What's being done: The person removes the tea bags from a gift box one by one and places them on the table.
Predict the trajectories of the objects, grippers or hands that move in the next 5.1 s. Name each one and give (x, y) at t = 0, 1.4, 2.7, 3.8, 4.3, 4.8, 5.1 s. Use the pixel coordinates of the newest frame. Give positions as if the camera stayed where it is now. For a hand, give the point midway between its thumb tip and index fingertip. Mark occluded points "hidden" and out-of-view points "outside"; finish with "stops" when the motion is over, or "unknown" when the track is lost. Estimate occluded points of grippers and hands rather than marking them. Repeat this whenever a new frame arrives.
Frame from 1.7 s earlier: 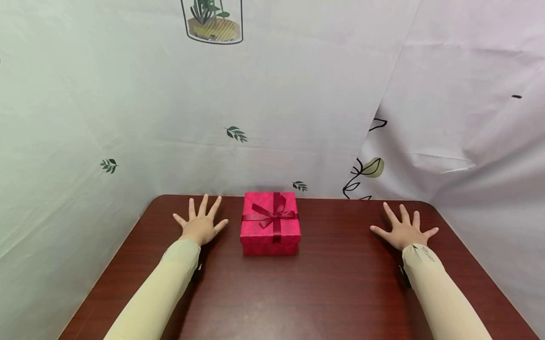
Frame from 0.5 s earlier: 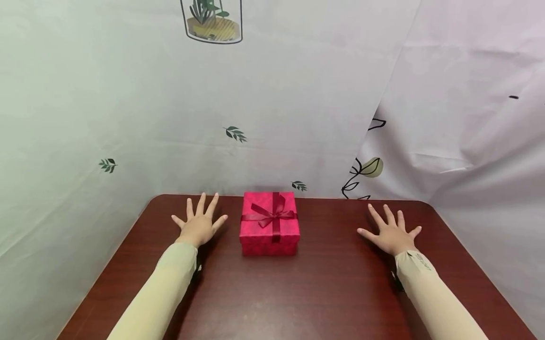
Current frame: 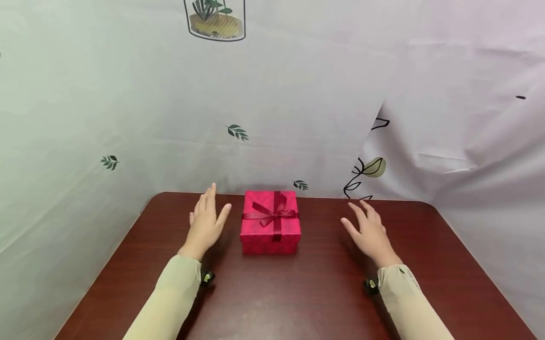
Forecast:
red gift box lid with bow: (271, 214) (271, 216) (272, 211) (256, 203) (238, 204) (219, 205) (208, 207)
left hand: (217, 196) (240, 217) (240, 212) (220, 201) (201, 199) (178, 198) (167, 200)
right hand: (344, 212) (296, 219) (297, 216) (284, 215) (264, 221) (238, 227) (226, 227)

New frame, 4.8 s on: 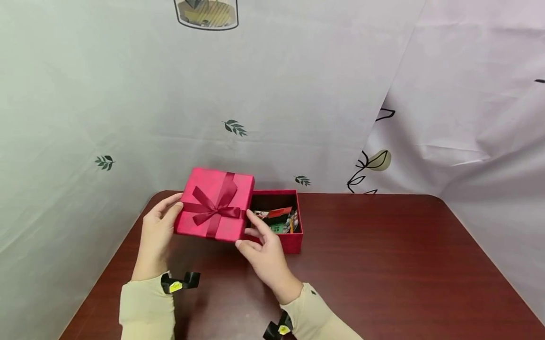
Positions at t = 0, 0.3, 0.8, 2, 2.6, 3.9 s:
red gift box lid with bow: (216, 205) (206, 207) (202, 214) (210, 224) stops
left hand: (174, 198) (163, 201) (162, 211) (175, 223) (176, 222) (201, 206)
right hand: (236, 228) (224, 228) (215, 232) (219, 240) (216, 242) (296, 206)

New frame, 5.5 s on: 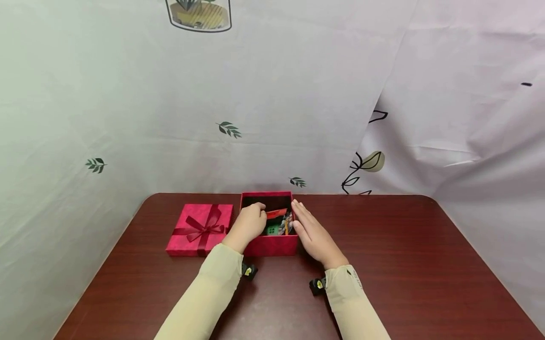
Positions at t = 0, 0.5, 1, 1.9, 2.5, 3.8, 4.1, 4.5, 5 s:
red and black tea bag: (274, 218) (275, 216) (276, 216) (271, 215) (272, 216) (264, 204) (261, 210) (268, 247) (282, 267)
left hand: (261, 209) (262, 213) (261, 212) (259, 207) (258, 213) (241, 199) (239, 210) (245, 244) (263, 271)

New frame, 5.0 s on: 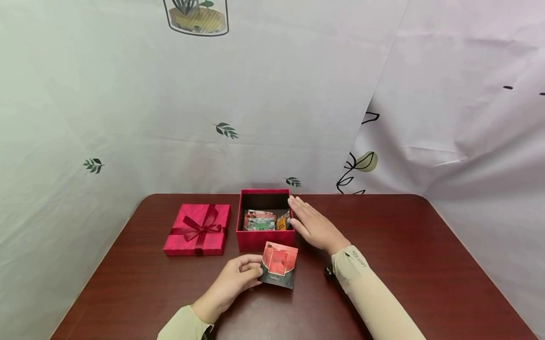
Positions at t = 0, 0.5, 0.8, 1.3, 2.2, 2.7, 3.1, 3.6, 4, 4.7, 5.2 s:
red and black tea bag: (278, 264) (287, 271) (291, 273) (293, 272) (299, 273) stops
left hand: (260, 268) (271, 276) (276, 279) (277, 282) (282, 284) (279, 271) (268, 239) (264, 211) (270, 208) (277, 218) (279, 218)

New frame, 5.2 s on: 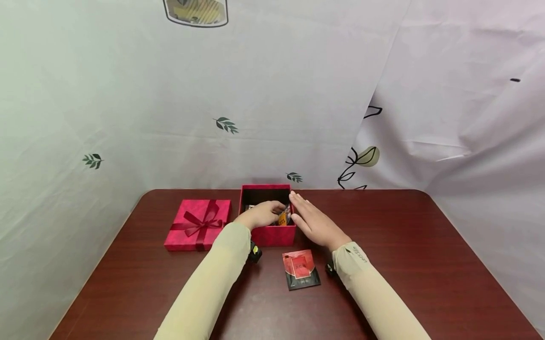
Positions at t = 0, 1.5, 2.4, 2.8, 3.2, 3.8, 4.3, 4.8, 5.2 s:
orange-label tea bag: (284, 218) (280, 212) (278, 203) (273, 198) (276, 206) (276, 239) (273, 253) (267, 266) (268, 268)
left hand: (280, 214) (268, 203) (262, 190) (255, 186) (255, 195) (255, 226) (253, 240) (250, 253) (249, 258)

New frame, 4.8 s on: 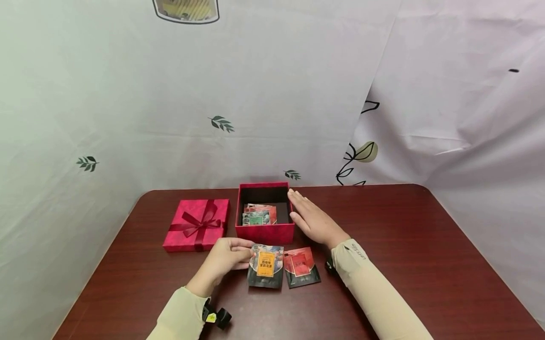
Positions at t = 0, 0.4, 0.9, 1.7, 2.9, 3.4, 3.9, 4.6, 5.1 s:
left hand: (249, 252) (248, 257) (252, 261) (257, 258) (247, 216) (258, 206) (264, 205) (266, 212) (261, 216)

